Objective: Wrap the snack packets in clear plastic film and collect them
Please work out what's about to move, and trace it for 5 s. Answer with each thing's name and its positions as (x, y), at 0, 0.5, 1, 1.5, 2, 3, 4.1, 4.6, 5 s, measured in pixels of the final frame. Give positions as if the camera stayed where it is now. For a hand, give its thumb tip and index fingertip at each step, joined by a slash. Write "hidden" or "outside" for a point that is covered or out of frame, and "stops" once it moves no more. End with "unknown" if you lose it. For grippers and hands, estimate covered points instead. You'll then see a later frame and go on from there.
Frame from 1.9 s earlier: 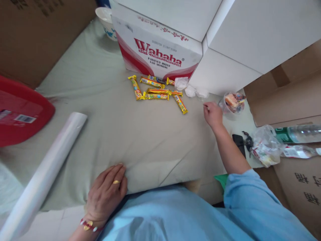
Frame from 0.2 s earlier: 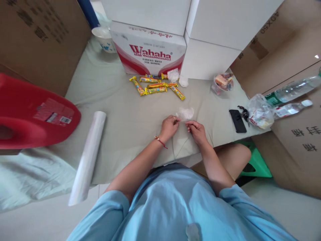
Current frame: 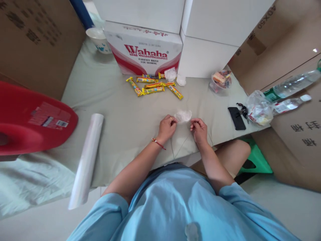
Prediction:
clear plastic film sheet: (184, 116) (184, 122) (179, 117) (172, 109) (178, 112) (174, 119) (179, 126) (179, 125) (167, 129)
left hand: (174, 124)/(178, 124) (175, 127)/(178, 127) (178, 122)/(173, 116) (172, 114)/(169, 117) (166, 112)/(164, 115) (140, 112)/(137, 108) (160, 126)/(161, 118) (172, 116)/(173, 113) (155, 124)/(153, 114)
right hand: (193, 122)/(191, 122) (190, 119)/(189, 120) (187, 114)/(186, 114) (187, 114)/(189, 110) (201, 112)/(202, 115) (201, 131)/(204, 136) (205, 120)/(206, 124) (193, 124)/(188, 120) (198, 142)/(193, 134)

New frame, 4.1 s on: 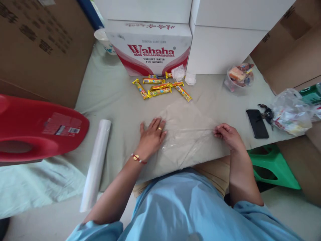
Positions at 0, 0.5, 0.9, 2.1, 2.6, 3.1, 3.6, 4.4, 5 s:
clear plastic film sheet: (185, 133) (184, 136) (171, 136) (171, 136) (171, 136) (171, 136) (171, 136) (171, 136) (169, 126)
bunch of yellow snack packets: (160, 89) (160, 89) (160, 89) (154, 90) (182, 96) (164, 130) (163, 131) (167, 130) (167, 130)
left hand: (164, 133)/(167, 123) (176, 126)/(178, 121) (159, 130)/(158, 118) (154, 130)/(153, 120) (155, 134)/(152, 123) (155, 134)/(153, 123) (155, 134)/(153, 123) (142, 153)/(151, 142) (141, 137)/(144, 139)
right hand: (216, 126)/(216, 130) (200, 133)/(195, 127) (206, 151)/(201, 141) (160, 93)/(158, 84) (186, 103)/(189, 99) (171, 135)/(167, 126) (171, 135)/(164, 127) (193, 149)/(189, 143) (192, 129)/(190, 131)

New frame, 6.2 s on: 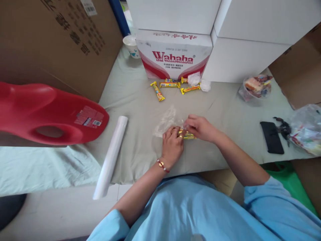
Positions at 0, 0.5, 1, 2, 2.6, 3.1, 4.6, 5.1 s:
clear plastic film sheet: (173, 125) (180, 130) (178, 130) (186, 128) (188, 131) (179, 125) (189, 127) (226, 83)
bunch of yellow snack packets: (185, 134) (185, 134) (181, 134) (188, 129) (186, 131) (178, 126) (188, 126) (226, 83)
left hand: (181, 138)/(186, 131) (168, 125)/(163, 109) (148, 125)/(153, 123) (184, 144)/(189, 131) (185, 143)/(190, 131) (185, 144)/(190, 135) (188, 118)/(189, 121) (190, 127)/(191, 123)
right hand: (185, 127)/(184, 129) (185, 135)/(178, 135) (186, 140)/(179, 136) (196, 138)/(192, 136) (201, 138)/(201, 138) (184, 126)/(183, 128) (191, 125)/(192, 123) (230, 80)/(229, 81)

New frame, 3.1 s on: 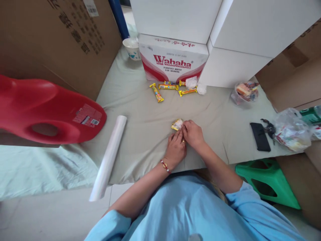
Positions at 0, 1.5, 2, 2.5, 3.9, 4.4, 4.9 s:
clear plastic film sheet: (179, 125) (189, 128) (221, 89) hidden (218, 90) stops
clear plastic film sheet: (191, 82) (191, 82) (191, 82) (191, 82) (189, 84) (186, 122) (189, 128)
bunch of yellow snack packets: (178, 125) (188, 125) (220, 88) hidden (218, 90) stops
left hand: (184, 144)/(188, 135) (187, 118)/(188, 122) (188, 127)/(189, 123) (188, 127)/(190, 124) (189, 126)/(190, 125) (183, 120)/(180, 118) (189, 128)/(189, 120)
right hand: (183, 126)/(182, 128) (190, 125)/(191, 123) (224, 85)/(223, 86) unknown

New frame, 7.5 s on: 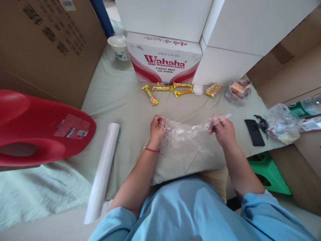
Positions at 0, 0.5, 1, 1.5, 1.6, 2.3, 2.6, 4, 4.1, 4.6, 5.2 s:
bunch of yellow snack packets: (183, 92) (183, 92) (183, 92) (183, 92) (183, 92) (181, 93) (179, 85) (184, 131) (182, 135) (181, 128) (180, 127)
left hand: (166, 116)/(163, 120) (166, 124)/(163, 128) (175, 125)/(177, 123) (170, 122)/(166, 113) (169, 122)/(165, 114) (168, 124)/(167, 116) stops
right hand: (214, 118)/(210, 122) (207, 118)/(210, 122) (209, 125)/(206, 121) (208, 143)/(208, 132) (211, 139)/(209, 130) (187, 92)/(184, 91) (186, 86)/(186, 85) (190, 133)/(186, 130) (189, 137)/(186, 132) (187, 129)/(184, 123) (182, 127)/(183, 117)

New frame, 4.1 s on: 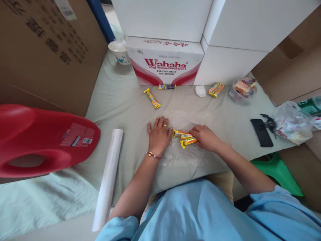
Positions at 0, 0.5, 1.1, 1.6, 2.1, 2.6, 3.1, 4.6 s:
clear plastic film sheet: (185, 142) (185, 142) (185, 142) (185, 142) (185, 142) (185, 142) (185, 142) (183, 127)
bunch of yellow snack packets: (186, 138) (185, 131) (184, 130) (179, 132) (181, 133) (185, 133) stops
left hand: (171, 128)/(169, 120) (171, 128)/(169, 120) (169, 128)/(169, 120) (169, 128)/(169, 120) (169, 128)/(168, 120) (167, 131)/(167, 123) (154, 153)/(166, 142) (152, 125)/(149, 121)
right hand: (194, 140)/(190, 135) (191, 132)/(187, 125) (186, 130)/(186, 120) (182, 138)/(178, 128) (185, 140)/(180, 130) (197, 141)/(194, 134) (208, 151)/(202, 151) (205, 115)/(204, 116)

